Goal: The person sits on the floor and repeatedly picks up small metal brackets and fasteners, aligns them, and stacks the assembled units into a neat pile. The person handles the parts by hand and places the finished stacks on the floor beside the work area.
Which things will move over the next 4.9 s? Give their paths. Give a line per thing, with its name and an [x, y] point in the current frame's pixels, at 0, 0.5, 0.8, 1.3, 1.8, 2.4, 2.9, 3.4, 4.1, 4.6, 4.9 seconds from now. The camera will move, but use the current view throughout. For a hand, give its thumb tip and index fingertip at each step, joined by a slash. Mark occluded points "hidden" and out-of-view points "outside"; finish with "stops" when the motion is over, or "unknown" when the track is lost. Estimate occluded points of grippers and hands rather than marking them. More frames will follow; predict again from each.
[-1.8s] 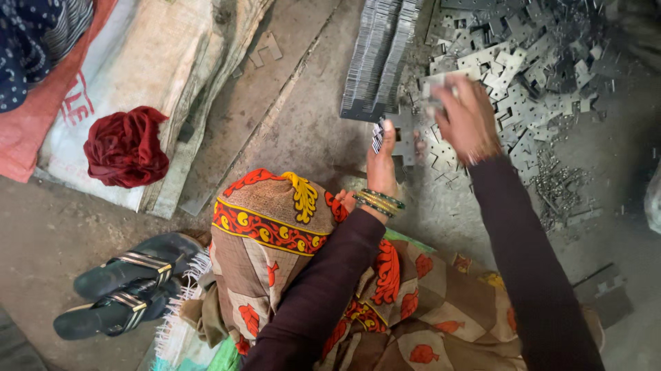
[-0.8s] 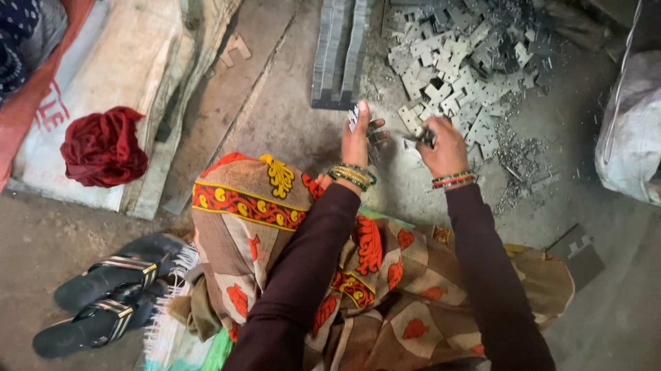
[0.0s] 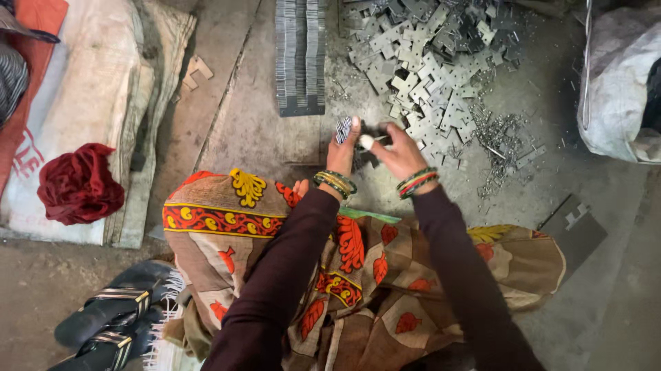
stack of notched metal hinge plates: [353, 137] [364, 153] [377, 163] [375, 154] [365, 151] [380, 154] [368, 135] [367, 133] [342, 124] [362, 128] [361, 131]
left hand: [357, 121]/[340, 130] [371, 131]/[375, 141] [377, 135]/[393, 147] [372, 128]/[391, 137] [372, 131]/[378, 138] [389, 149]/[390, 147] [359, 112]/[385, 116] [352, 109]/[379, 115] [351, 118]/[339, 113] [353, 111]/[370, 115] [360, 112]/[369, 115]
right hand: [375, 141]/[383, 131] [429, 124]/[435, 124] [420, 152]/[434, 134] [422, 143]/[429, 125] [428, 144]/[434, 139] [423, 156]/[428, 126] [420, 113]/[436, 106] [415, 135]/[415, 109] [395, 126]/[387, 101] [404, 140]/[397, 112] [420, 136]/[415, 119]

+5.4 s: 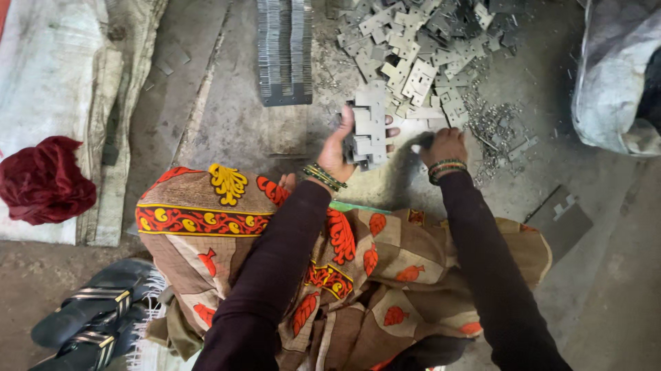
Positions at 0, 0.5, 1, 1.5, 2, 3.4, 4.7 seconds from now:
stack of notched metal hinge plates: [368, 127] [366, 131] [373, 131] [369, 133] [368, 132] [345, 115] [356, 119]
handful of scrap metal pieces: hidden hidden hidden hidden [418, 164] [414, 154] [416, 142]
left hand: [343, 110]/[377, 107] [377, 134]/[351, 119] [350, 115]/[386, 115] [372, 121]/[377, 119] [373, 121]/[378, 120] [347, 106]/[342, 104] [356, 107]/[359, 100]
right hand: [419, 152]/[439, 137] [409, 130]/[415, 119] [420, 164]/[427, 130] [427, 147]/[432, 135] [429, 143]/[436, 132] [422, 155]/[427, 138] [419, 157]/[430, 138]

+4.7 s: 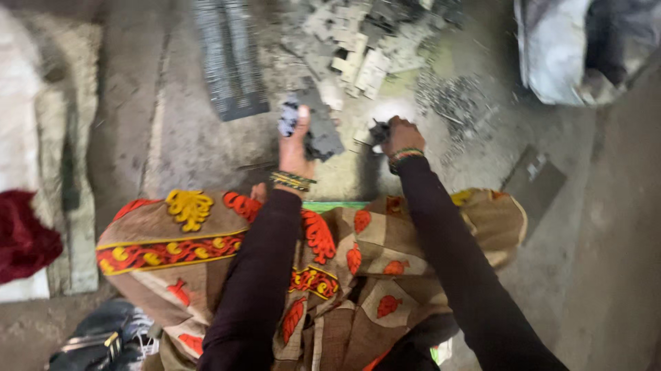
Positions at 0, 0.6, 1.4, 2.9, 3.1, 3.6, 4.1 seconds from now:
stack of notched metal hinge plates: [309, 123] [296, 108] [274, 111] [324, 135] [338, 133] [341, 142] [334, 139]
left hand: [305, 111]/[309, 103] [279, 99]/[285, 90] [260, 102]/[264, 92] [318, 118]/[307, 117] [333, 146]/[315, 116] [330, 163]/[319, 128] [320, 155]/[317, 121]
right hand: [386, 147]/[393, 126] [497, 96]/[508, 79] [316, 154]/[318, 147] [340, 148]/[345, 122] [346, 159]/[353, 122] [345, 161]/[367, 125] [337, 160]/[355, 121]

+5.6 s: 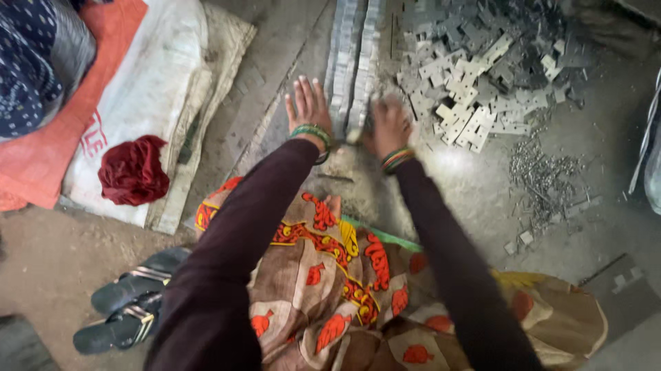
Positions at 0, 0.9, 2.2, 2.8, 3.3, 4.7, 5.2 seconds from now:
small stack of notched metal hinge plates: hidden hidden hidden [452, 156] [379, 148] [363, 141] [385, 144]
notched metal hinge plate: hidden hidden hidden hidden hidden [442, 107] [407, 111]
left hand: [336, 119]/[322, 74] [385, 113]/[386, 115] [384, 113]/[393, 115] [387, 143]/[396, 147] [388, 139]/[399, 141] [372, 127]/[374, 132] [375, 125]/[397, 132]
right hand: [366, 137]/[380, 102] [450, 114]/[444, 91] [615, 173]/[638, 163] [450, 174]/[464, 163] [462, 157]/[486, 139] [443, 114]/[442, 99] [413, 117]/[431, 112]

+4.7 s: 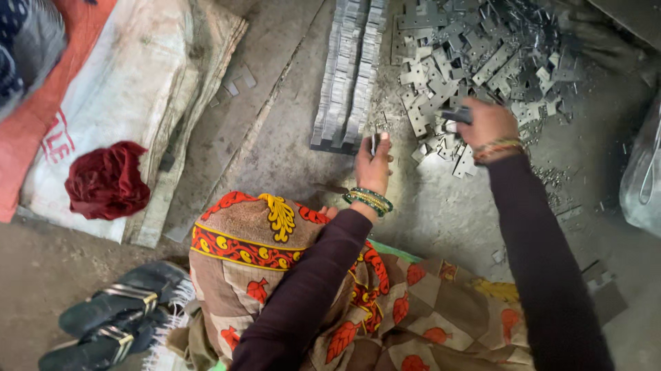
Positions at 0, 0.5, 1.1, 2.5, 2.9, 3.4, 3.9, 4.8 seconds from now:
small stack of notched metal hinge plates: [374, 146] [398, 152] [382, 142] [395, 147] [394, 153] [390, 153] [409, 183] [403, 159]
notched metal hinge plate: [456, 116] [416, 115] hidden hidden hidden hidden hidden hidden
left hand: [386, 134]/[385, 137] [391, 133]/[409, 139] [392, 137]/[395, 139] [405, 141]/[408, 145] [407, 146]/[409, 150] [398, 143]/[413, 155] [411, 150]/[425, 174] [413, 163]/[414, 164]
right hand: [457, 124]/[457, 108] [423, 122]/[441, 118] [432, 116]/[460, 90] [523, 111]/[525, 96] [497, 157]/[500, 143] [435, 199]/[451, 189] [442, 201]/[441, 177] [445, 211]/[447, 200]

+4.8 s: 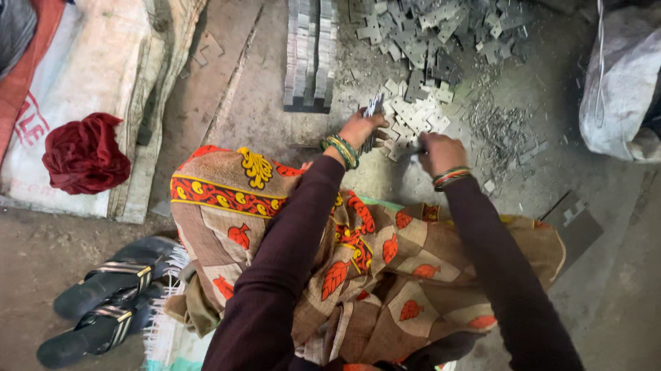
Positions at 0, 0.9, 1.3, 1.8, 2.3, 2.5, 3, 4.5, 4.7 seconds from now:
small stack of notched metal hinge plates: [373, 111] [367, 108] [369, 111] [360, 112] [360, 112] [356, 108] [389, 145] [389, 137] [383, 134]
left hand: [383, 112]/[384, 116] [373, 90]/[382, 102] [389, 112]/[367, 106] [363, 94]/[379, 109] [363, 95]/[374, 110] [366, 94]/[372, 110] [387, 115]/[404, 134] [395, 109]/[403, 126] [393, 109]/[398, 119]
right hand: [418, 154]/[418, 144] [438, 159]/[445, 135] [439, 145]/[446, 137] [406, 135]/[424, 131] [418, 138]/[420, 113] [420, 148]/[428, 129] [414, 141]/[404, 120] [427, 161]/[446, 153] [428, 152]/[448, 143]

